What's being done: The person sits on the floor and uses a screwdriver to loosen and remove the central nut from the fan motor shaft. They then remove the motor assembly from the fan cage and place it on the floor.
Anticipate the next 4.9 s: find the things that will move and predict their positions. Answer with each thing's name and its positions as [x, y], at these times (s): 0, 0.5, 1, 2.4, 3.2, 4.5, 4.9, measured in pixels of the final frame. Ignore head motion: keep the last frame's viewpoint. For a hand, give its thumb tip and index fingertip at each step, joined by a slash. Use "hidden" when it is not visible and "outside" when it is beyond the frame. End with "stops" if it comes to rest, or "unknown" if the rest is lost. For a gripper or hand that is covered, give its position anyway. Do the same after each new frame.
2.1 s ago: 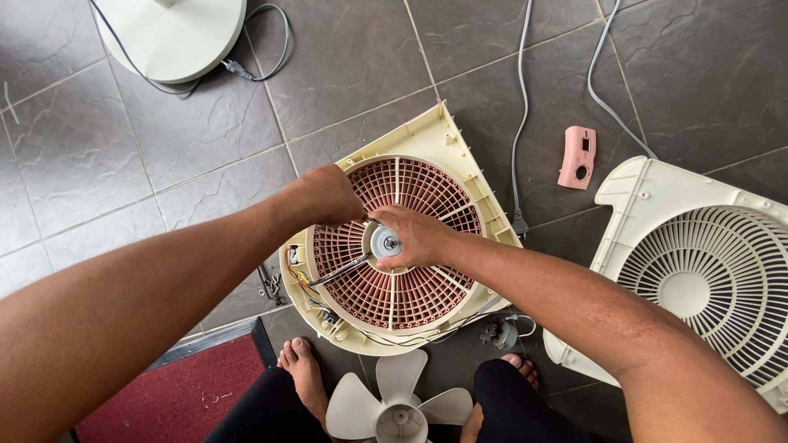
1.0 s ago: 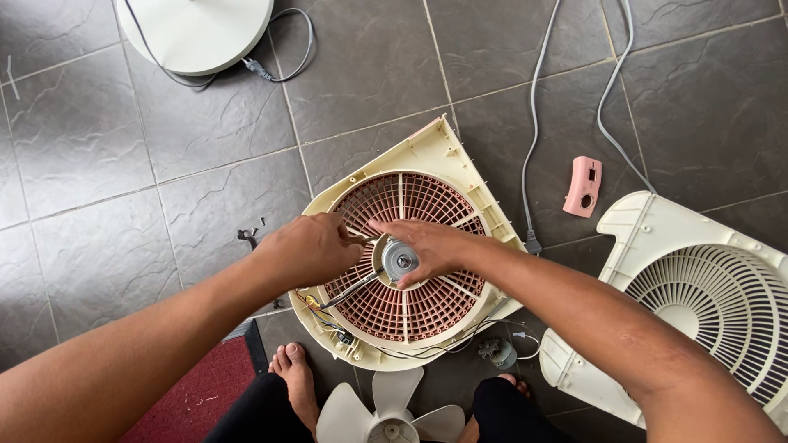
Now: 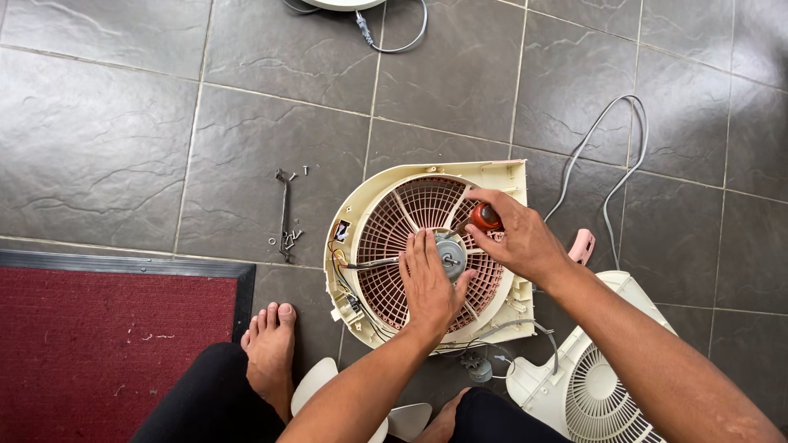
red-handled screwdriver: [481, 218] [481, 222] [481, 224] [462, 236] [463, 232] [457, 231] [466, 227]
left hand: [474, 273]/[428, 232] [469, 271]/[433, 231] [471, 270]/[437, 234] [474, 271]/[439, 227] [469, 279]/[441, 232] stops
right hand: [470, 230]/[476, 198] [471, 231]/[474, 205] [472, 232]/[476, 206] [469, 246]/[472, 227] [480, 246]/[472, 229] [485, 238]/[461, 232] [468, 234]/[478, 220]

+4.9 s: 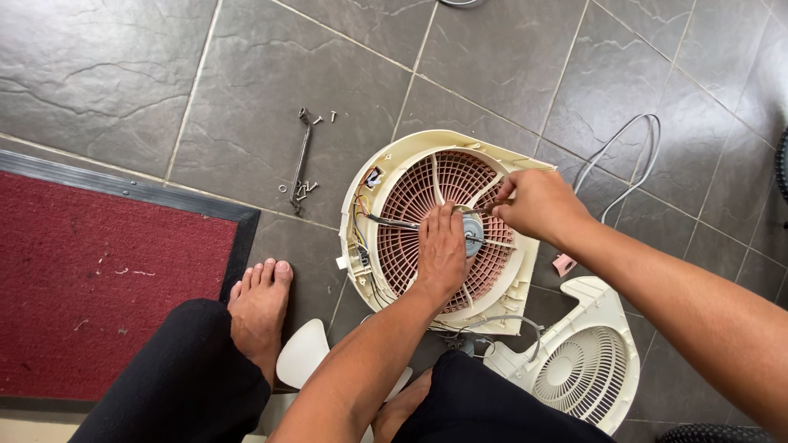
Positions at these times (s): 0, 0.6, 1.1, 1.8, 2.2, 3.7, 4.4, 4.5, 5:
red-handled screwdriver: [491, 208] [481, 216] [486, 218] [511, 202] [528, 195] [496, 154] [489, 156] stops
cream fan housing with pink grille and motor: [447, 230] [444, 230] [448, 232] [454, 226] [472, 215] [427, 216] stops
left hand: [470, 261]/[455, 212] [470, 260]/[458, 211] [470, 261]/[458, 212] [469, 250]/[449, 208] [472, 183]/[465, 173] [508, 165]/[483, 154] [500, 167]/[477, 154] stops
right hand: [493, 215]/[502, 204] [505, 233]/[496, 222] [491, 218]/[500, 219] [518, 213]/[513, 195] [521, 202]/[519, 190] [421, 231]/[467, 207] [404, 237]/[473, 223] [408, 223]/[475, 213] [419, 226]/[456, 202]

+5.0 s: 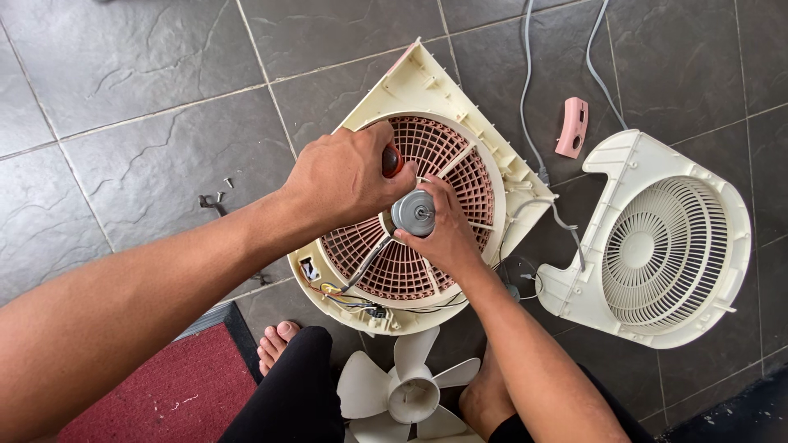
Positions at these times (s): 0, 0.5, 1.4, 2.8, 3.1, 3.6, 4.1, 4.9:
red-handled screwdriver: [390, 161] [397, 170] [395, 179] hidden hidden hidden hidden hidden
left hand: [408, 166]/[377, 167] [417, 174]/[384, 169] [412, 178]/[377, 176] [400, 212]/[382, 204] [403, 225]/[390, 218] [371, 248]/[384, 218] [404, 243]/[392, 230] [407, 234]/[386, 228]
right hand: [396, 235]/[421, 184] [394, 237]/[419, 181] [393, 236]/[413, 183] [398, 237]/[417, 187] [397, 240]/[413, 190] [403, 242]/[412, 192] [387, 225]/[387, 197] [383, 226]/[387, 198]

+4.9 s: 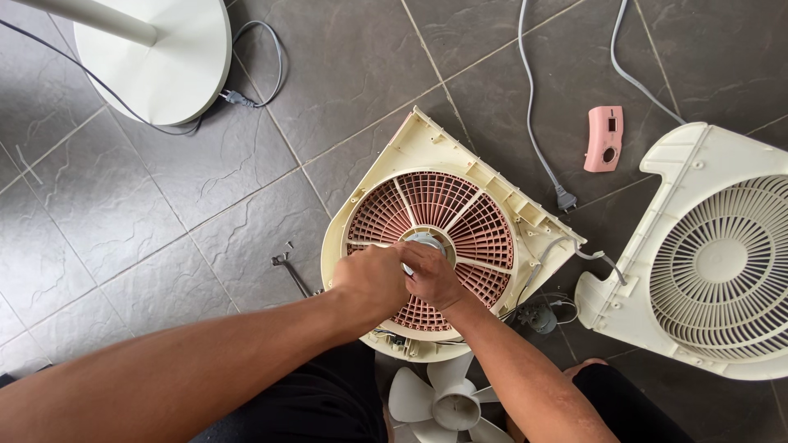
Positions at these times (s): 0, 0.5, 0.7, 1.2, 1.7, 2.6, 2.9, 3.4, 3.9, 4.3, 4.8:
left hand: [397, 288]/[384, 278] [417, 263]/[392, 269] [402, 270]/[382, 263] [385, 302]/[387, 284] [397, 255]/[385, 267] [397, 246]/[388, 269] [390, 260]/[378, 261] [406, 257]/[388, 274] [384, 284]/[380, 268] [395, 254]/[393, 270] [389, 293]/[395, 267]

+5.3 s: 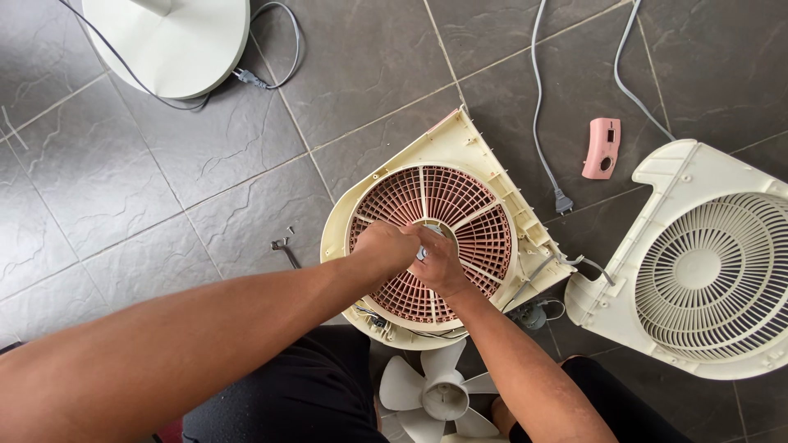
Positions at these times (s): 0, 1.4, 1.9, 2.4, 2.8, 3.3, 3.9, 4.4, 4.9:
cream fan housing with pink grille and motor: [433, 240] [440, 236] [440, 232] stops
left hand: [414, 232]/[398, 250] [391, 273]/[396, 256] [406, 240]/[392, 250] [402, 274]/[407, 263] [410, 228]/[407, 259] [412, 252]/[398, 247] [415, 231]/[403, 258] [401, 266]/[405, 243] [409, 237]/[403, 248]
right hand: [400, 252]/[403, 227] [400, 251]/[402, 220] [405, 249]/[400, 227] [398, 258]/[402, 238] [404, 243]/[409, 220] [403, 250]/[404, 221] [404, 243]/[401, 223] [404, 248]/[409, 216] [406, 237]/[404, 217]

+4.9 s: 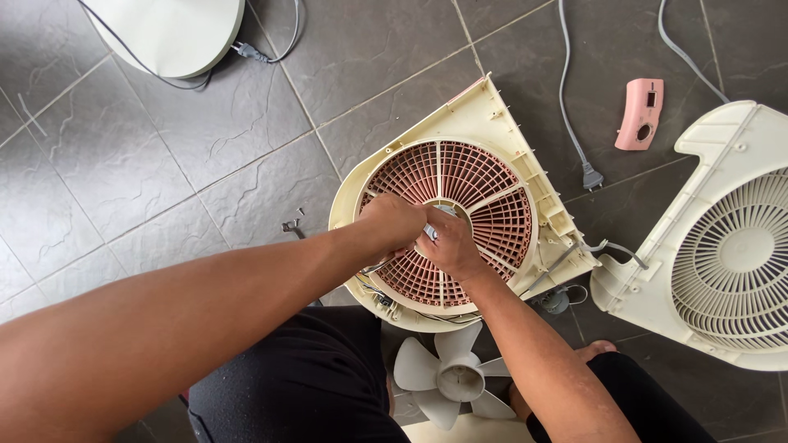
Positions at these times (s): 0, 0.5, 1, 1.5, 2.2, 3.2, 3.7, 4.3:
left hand: [415, 230]/[410, 241] [416, 244]/[404, 232] [415, 248]/[407, 222] [409, 217]/[397, 226] [405, 268]/[407, 251] [409, 268]/[414, 250] [421, 239]/[412, 249] [439, 250]/[411, 244]
right hand: [413, 229]/[411, 209] [408, 239]/[411, 216] [415, 230]/[413, 210] [446, 223]/[447, 182] [400, 258]/[406, 218] [401, 248]/[407, 220] [415, 236]/[416, 213] [410, 236]/[412, 217]

